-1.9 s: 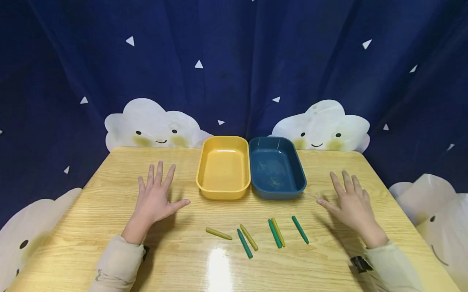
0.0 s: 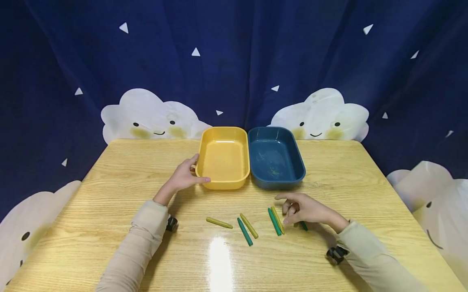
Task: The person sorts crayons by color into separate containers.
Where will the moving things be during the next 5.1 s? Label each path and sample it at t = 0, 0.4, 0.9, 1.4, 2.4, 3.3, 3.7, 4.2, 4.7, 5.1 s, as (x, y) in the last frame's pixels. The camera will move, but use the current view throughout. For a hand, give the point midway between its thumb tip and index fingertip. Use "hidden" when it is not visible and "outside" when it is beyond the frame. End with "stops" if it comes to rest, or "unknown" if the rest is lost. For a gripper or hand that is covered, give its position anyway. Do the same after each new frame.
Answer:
yellow crayon: (278, 220) (278, 220) (278, 219) (280, 220) (275, 192) (263, 164) (254, 153) (243, 144) (229, 135) (220, 134)
right hand: (281, 209) (279, 212) (278, 218) (280, 215) (275, 185) (263, 156) (253, 145) (242, 137) (228, 130) (220, 130)

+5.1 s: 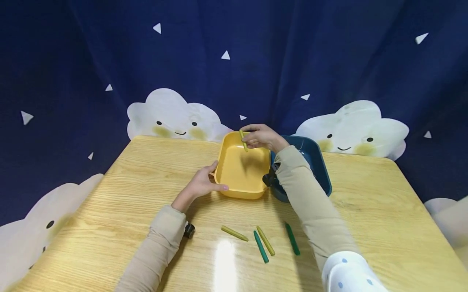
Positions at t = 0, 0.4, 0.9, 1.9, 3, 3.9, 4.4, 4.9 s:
yellow crayon: (244, 140) (238, 144) (237, 151) (230, 161) stops
right hand: (243, 135) (240, 140) (239, 146) (243, 138) (259, 165) (271, 208) (269, 226) (265, 233)

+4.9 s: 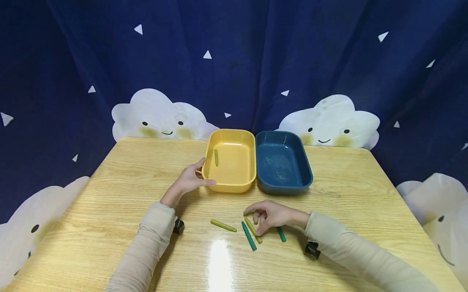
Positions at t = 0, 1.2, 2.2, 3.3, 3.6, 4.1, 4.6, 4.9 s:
yellow crayon: (253, 230) (254, 226) (250, 187) (231, 152) (227, 149) (226, 149) (225, 162) (225, 162)
right hand: (251, 223) (254, 222) (247, 182) (230, 150) (226, 146) (226, 147) (226, 146) (227, 142)

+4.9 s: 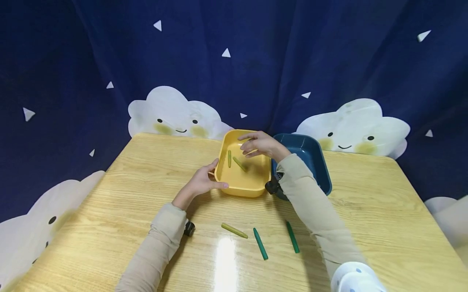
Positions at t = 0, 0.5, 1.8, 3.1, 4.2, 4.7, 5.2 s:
yellow crayon: (235, 230) (235, 230) (235, 230) (235, 231) (238, 224) (239, 217) (242, 205)
right hand: (242, 144) (245, 153) (243, 217) (241, 235) (243, 225) (245, 219) (249, 206)

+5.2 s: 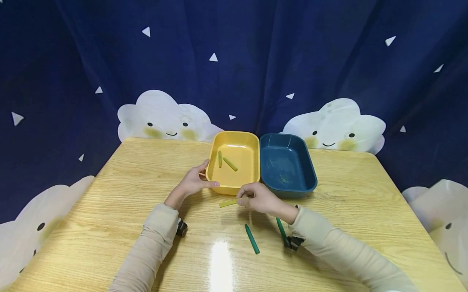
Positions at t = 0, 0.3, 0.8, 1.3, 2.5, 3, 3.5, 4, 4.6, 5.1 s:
yellow crayon: (233, 202) (234, 189) (235, 172) (233, 156) (226, 140) (223, 148) (221, 159) (230, 172) stops
right hand: (239, 202) (240, 189) (239, 170) (239, 153) (232, 138) (227, 150) (225, 155) (228, 147) (248, 149) (273, 154)

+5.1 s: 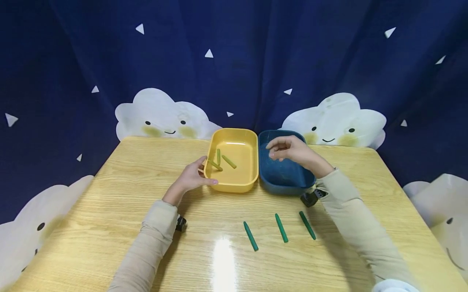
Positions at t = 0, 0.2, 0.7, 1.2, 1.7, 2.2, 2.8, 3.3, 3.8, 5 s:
green crayon: (251, 236) (251, 236) (251, 236) (251, 236) (251, 236) (251, 236) (251, 236) (251, 236) (251, 236) (258, 222)
left hand: (215, 168) (215, 169) (216, 171) (216, 174) (214, 170) (205, 168) (231, 196) (251, 220) (256, 232) (257, 222)
right hand: (270, 152) (286, 151) (317, 155) (314, 163) (310, 172) stops

